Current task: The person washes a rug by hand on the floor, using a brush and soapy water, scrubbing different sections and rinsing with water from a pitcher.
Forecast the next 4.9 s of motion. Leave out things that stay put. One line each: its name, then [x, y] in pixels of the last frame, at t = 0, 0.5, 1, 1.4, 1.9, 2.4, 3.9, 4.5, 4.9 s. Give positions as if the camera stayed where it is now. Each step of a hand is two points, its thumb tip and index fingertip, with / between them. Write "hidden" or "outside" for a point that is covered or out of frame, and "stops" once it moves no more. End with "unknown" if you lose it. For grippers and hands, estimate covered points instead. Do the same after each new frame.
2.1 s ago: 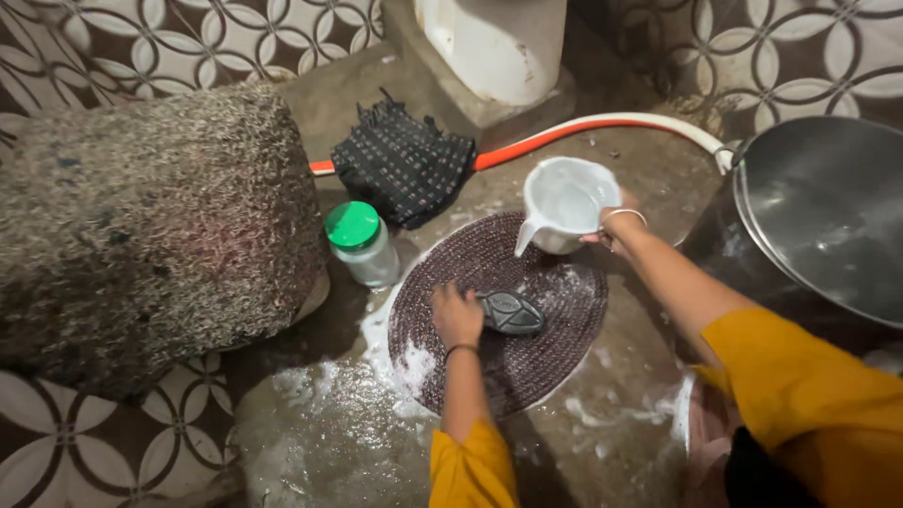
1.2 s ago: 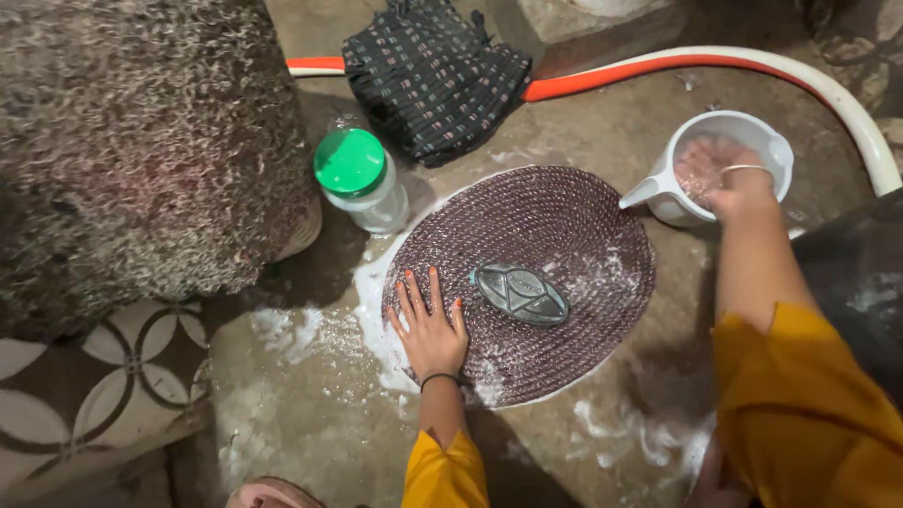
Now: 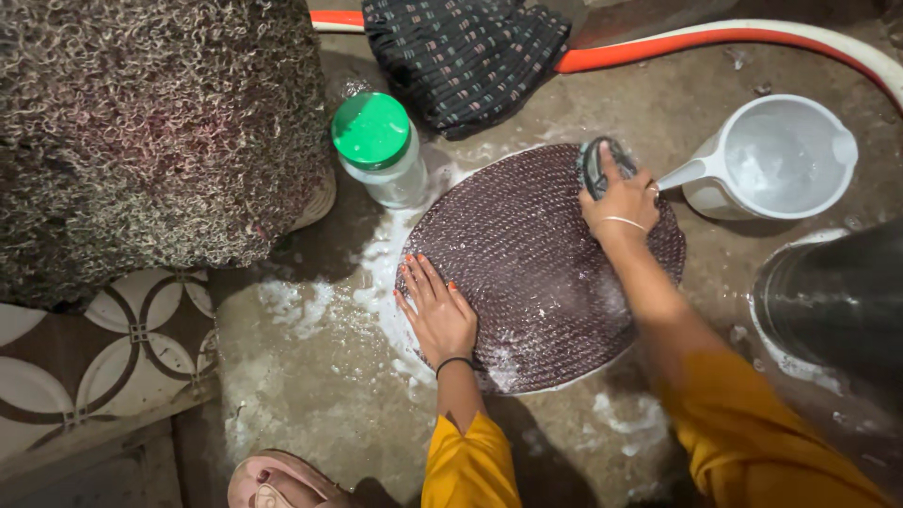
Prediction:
grey scrub brush with blue bristles: [605, 169] [550, 165] [467, 221] [486, 236] [586, 213] [587, 227] [433, 245] [452, 230] [460, 272]
left hand: [451, 287]/[417, 255] [449, 286]/[416, 255] [451, 287]/[418, 255] [454, 286]/[419, 255] [450, 285]/[419, 253] [447, 282]/[417, 250] [382, 270]/[372, 243] [354, 219]/[373, 227] [363, 215]/[363, 216]
right hand: [572, 195]/[595, 143] [536, 199]/[554, 144] [472, 251]/[476, 197] [476, 263]/[487, 214] [564, 236]/[589, 179] [758, 146]/[762, 172] [452, 275]/[429, 213] [455, 264]/[436, 202] [490, 302]/[445, 261]

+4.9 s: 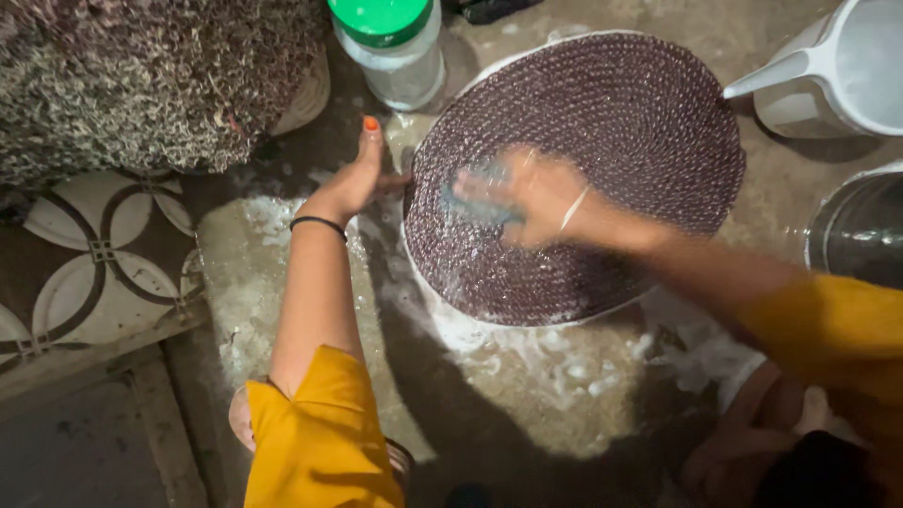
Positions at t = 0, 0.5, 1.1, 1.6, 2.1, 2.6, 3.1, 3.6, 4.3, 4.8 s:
grey scrub brush with blue bristles: [483, 196] [471, 313] [448, 278] [491, 109] [484, 142] [455, 297] [437, 212] [552, 72] [574, 194] [588, 177]
left hand: [369, 122]/[369, 128] [382, 111]/[382, 128] [373, 107]/[380, 133] [369, 115]/[376, 138] [361, 111]/[374, 134] [362, 106]/[371, 133] [370, 106]/[376, 135] [384, 108]/[379, 136] [403, 240]/[390, 148] [403, 268]/[402, 171]
right hand: [514, 234]/[464, 183] [499, 313]/[429, 301] [483, 281]/[417, 258] [491, 155]/[472, 84] [506, 184]/[467, 126] [487, 300]/[424, 285] [477, 239]/[423, 205] [547, 129]/[516, 56] [614, 226]/[540, 185] [847, 72]/[846, 66]

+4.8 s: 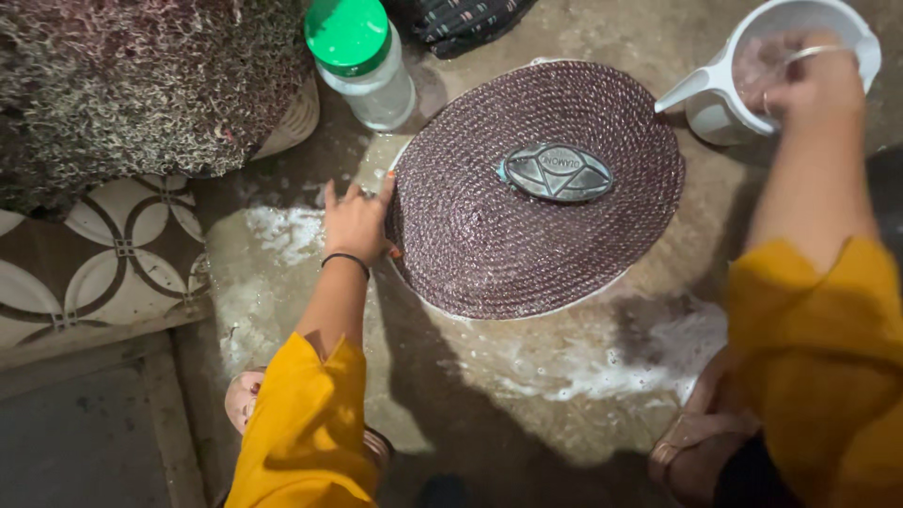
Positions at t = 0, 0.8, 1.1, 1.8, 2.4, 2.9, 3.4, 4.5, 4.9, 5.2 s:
grey scrub brush with blue bristles: [557, 172] [557, 172] [557, 172] [549, 166] [444, 158] [545, 83] [466, 261] [450, 196] [529, 103] [491, 185]
left hand: [395, 259]/[391, 172] [390, 254]/[384, 172] [392, 251]/[386, 172] [395, 253]/[390, 169] [396, 260]/[377, 154] stops
right hand: [785, 67]/[784, 62] outside outside [533, 202]/[520, 135] [441, 193]/[446, 122] [512, 119]/[550, 52] [494, 272]/[435, 247] [464, 228]/[434, 167] [527, 150]/[517, 84] [490, 220]/[486, 147]

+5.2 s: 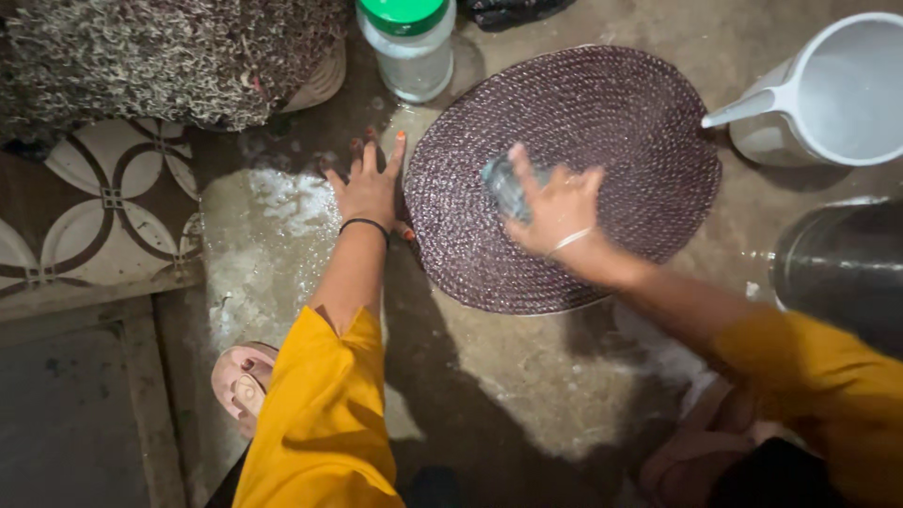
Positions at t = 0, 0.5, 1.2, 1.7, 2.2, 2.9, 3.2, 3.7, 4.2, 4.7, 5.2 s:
white plastic pitcher: [840, 95] [840, 95] [840, 95] [840, 95] [840, 95] [840, 95] [840, 95] [840, 95] [840, 95] [798, 117] [753, 75]
grey scrub brush with blue bristles: [515, 189] [477, 274] [684, 217] [538, 271] [573, 282] [515, 310] [656, 217] [555, 249] [676, 226] stops
left hand: [407, 240]/[400, 133] [405, 241]/[404, 146] [521, 232]/[432, 168] [508, 232]/[430, 172] stops
right hand: [509, 225]/[520, 150] [468, 303]/[465, 235] [652, 232]/[706, 180] [531, 299]/[564, 228] [574, 313]/[612, 236] [526, 341]/[533, 260] [628, 263]/[665, 185] [554, 285]/[575, 206] [757, 158]/[734, 152] [736, 154]/[732, 140] [717, 136]/[745, 103]

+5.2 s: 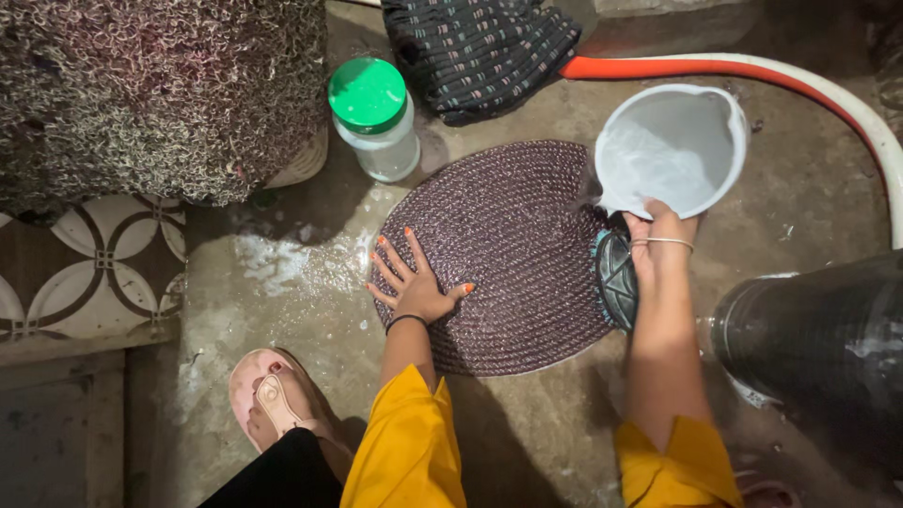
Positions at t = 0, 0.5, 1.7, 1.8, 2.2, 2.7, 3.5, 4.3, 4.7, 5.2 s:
white plastic pitcher: [670, 152] [746, 146] [787, 187] stops
grey scrub brush with blue bristles: [617, 279] [617, 279] [526, 268] [488, 290] [643, 256] [615, 245] [590, 212] [429, 219] [559, 160] [605, 168]
left hand: [473, 289]/[402, 232] [475, 288]/[402, 232] [451, 261]/[405, 233] [444, 255]/[404, 232] [448, 255]/[403, 231] [443, 254]/[404, 232] [467, 272]/[404, 234] [477, 300]/[403, 232] stops
right hand: [648, 202]/[670, 174] [700, 192]/[694, 180] [512, 303]/[530, 242] [482, 322]/[485, 258] [598, 279]/[638, 233] [587, 272]/[620, 221] [553, 237]/[594, 189] [439, 244]/[439, 189] [519, 189]/[582, 153] [554, 200]/[587, 144]

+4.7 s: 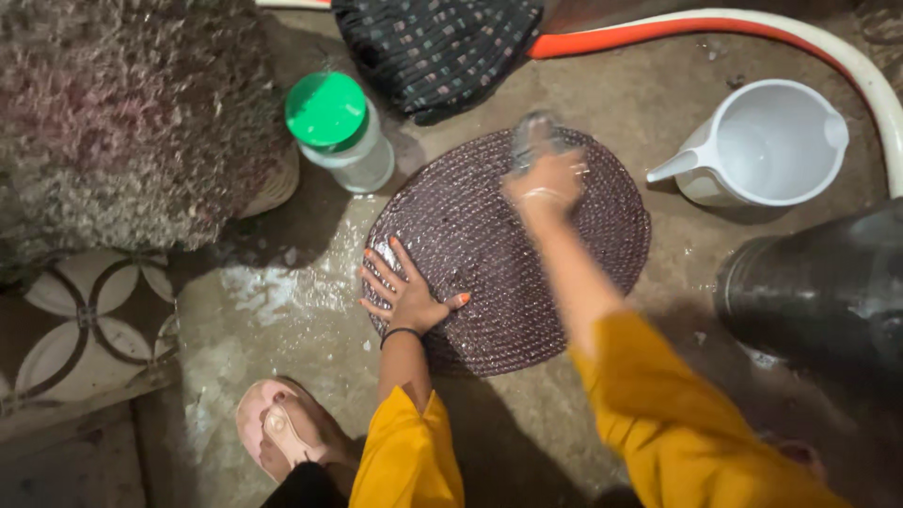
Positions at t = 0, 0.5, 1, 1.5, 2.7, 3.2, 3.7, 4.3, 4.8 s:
grey scrub brush with blue bristles: [538, 145] [586, 149] [556, 208] [505, 277] [637, 290] [656, 248] [659, 261] [613, 267] [575, 288]
oval maroon braided rug: [506, 250] [506, 250] [506, 250] [506, 250] [513, 226] [612, 95] [530, 163] [516, 213] [519, 219]
left hand: [472, 299]/[386, 242] [473, 296]/[385, 240] [471, 296]/[388, 239] [474, 299]/[390, 241] [447, 301]/[448, 284] outside [424, 198]/[431, 199] [447, 292]/[424, 283] [521, 338]/[469, 268]
right hand: [501, 181]/[560, 135] [537, 188]/[564, 126] [541, 244]/[560, 187] [503, 312]/[500, 248] [617, 289]/[652, 254] [643, 243]/[684, 213] [647, 258]/[686, 226] [592, 269]/[637, 224] [761, 166]/[709, 179]

